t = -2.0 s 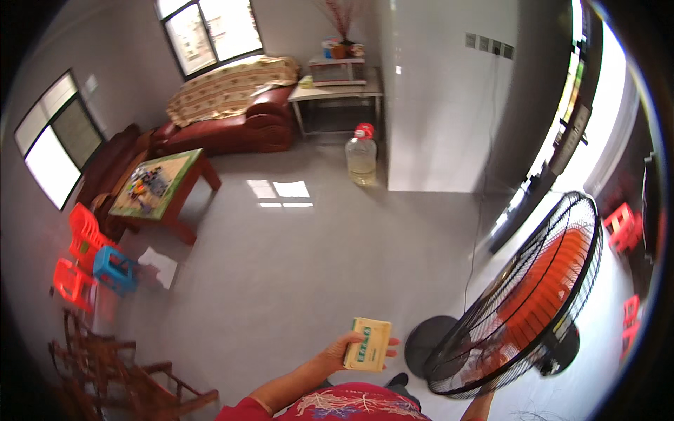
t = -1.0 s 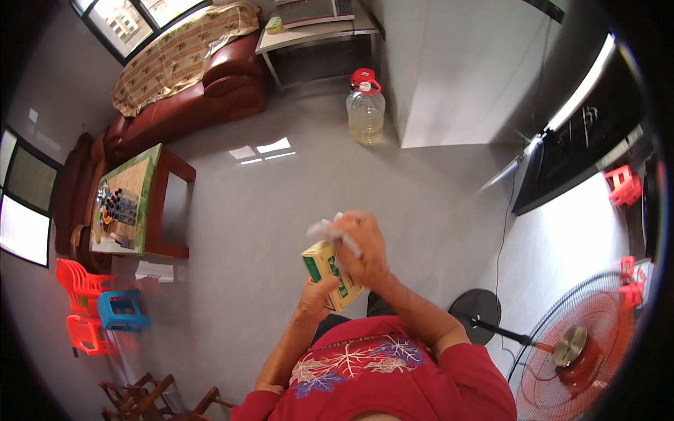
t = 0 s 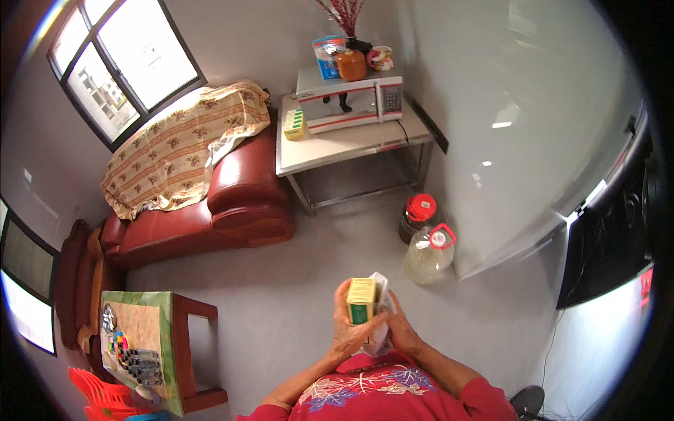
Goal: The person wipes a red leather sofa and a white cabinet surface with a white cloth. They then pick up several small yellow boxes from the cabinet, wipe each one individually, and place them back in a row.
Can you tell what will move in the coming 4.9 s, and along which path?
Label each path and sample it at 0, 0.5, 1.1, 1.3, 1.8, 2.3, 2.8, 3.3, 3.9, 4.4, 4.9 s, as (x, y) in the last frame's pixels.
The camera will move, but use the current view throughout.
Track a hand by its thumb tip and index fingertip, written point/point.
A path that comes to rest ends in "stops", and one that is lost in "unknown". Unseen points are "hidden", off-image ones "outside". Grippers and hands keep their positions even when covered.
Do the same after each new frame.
small yellow and green box: (361, 300) (278, 194) (298, 137) (312, 123) (309, 157) (306, 193) (298, 214) (306, 195) (280, 164) (273, 168) (272, 173)
white cloth: (381, 310) (292, 231) (313, 137) (319, 126) (322, 127) (316, 193) (307, 225) (296, 207) (262, 178) (265, 182) (262, 183)
left hand: (386, 317)/(355, 282) (293, 211)/(270, 179) (301, 137)/(298, 130) (311, 120)/(319, 122) (311, 157)/(333, 145) (296, 202)/(319, 202) (284, 213)/(312, 220) (298, 196)/(319, 197) (282, 156)/(289, 170) (279, 159)/(281, 174) (269, 175)/(279, 179)
right hand: (385, 304)/(378, 288) (301, 203)/(287, 202) (310, 139)/(314, 137) (313, 129)/(325, 121) (312, 135)/(323, 128) (306, 194)/(316, 192) (312, 228)/(318, 224) (295, 206)/(305, 211) (264, 178)/(274, 183) (267, 178)/(279, 185) (264, 184)/(276, 187)

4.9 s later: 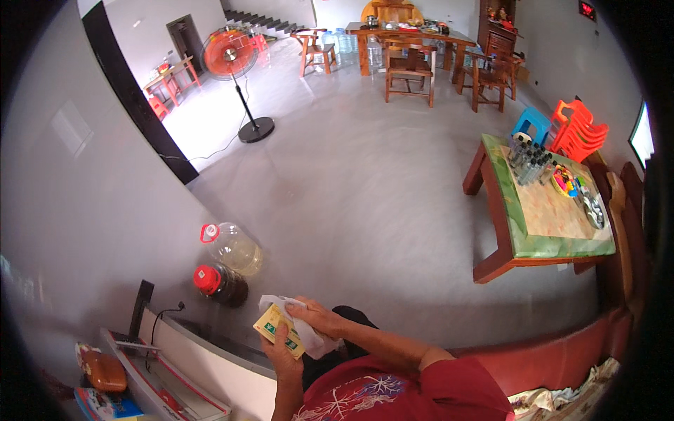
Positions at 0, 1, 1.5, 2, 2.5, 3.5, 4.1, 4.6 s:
small yellow and green box: (279, 330) (259, 331) (267, 338) (285, 354) (305, 352) (292, 364) (281, 361) (270, 390)
white cloth: (303, 326) (272, 319) (315, 354) (284, 334) (327, 342) (277, 344) (287, 349) (308, 376)
left hand: (282, 326)/(275, 317) (270, 331)/(260, 323) (263, 334)/(256, 329) (306, 348)/(284, 337) (309, 353)/(290, 341) (310, 364)/(282, 337) (286, 357)/(281, 343) (271, 383)/(262, 386)
right hand: (290, 306)/(284, 308) (272, 326)/(270, 307) (298, 331)/(296, 343) (287, 347)/(276, 328) (305, 330)/(298, 329) (294, 352)/(274, 340) (289, 345)/(273, 325) (307, 368)/(297, 361)

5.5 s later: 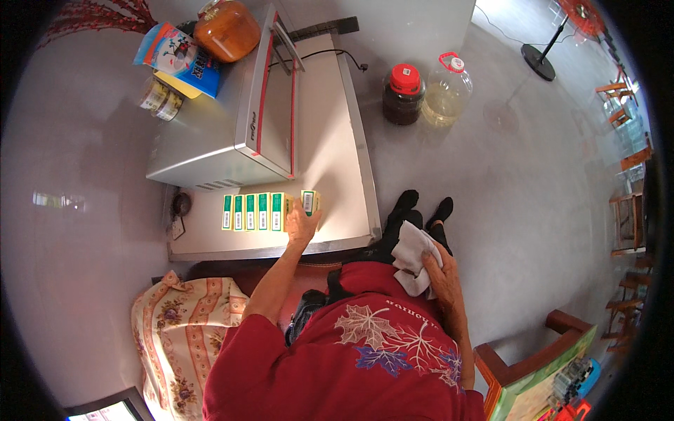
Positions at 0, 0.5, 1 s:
left hand: (318, 211)/(302, 201) (300, 206)/(320, 199) (313, 220)/(302, 209)

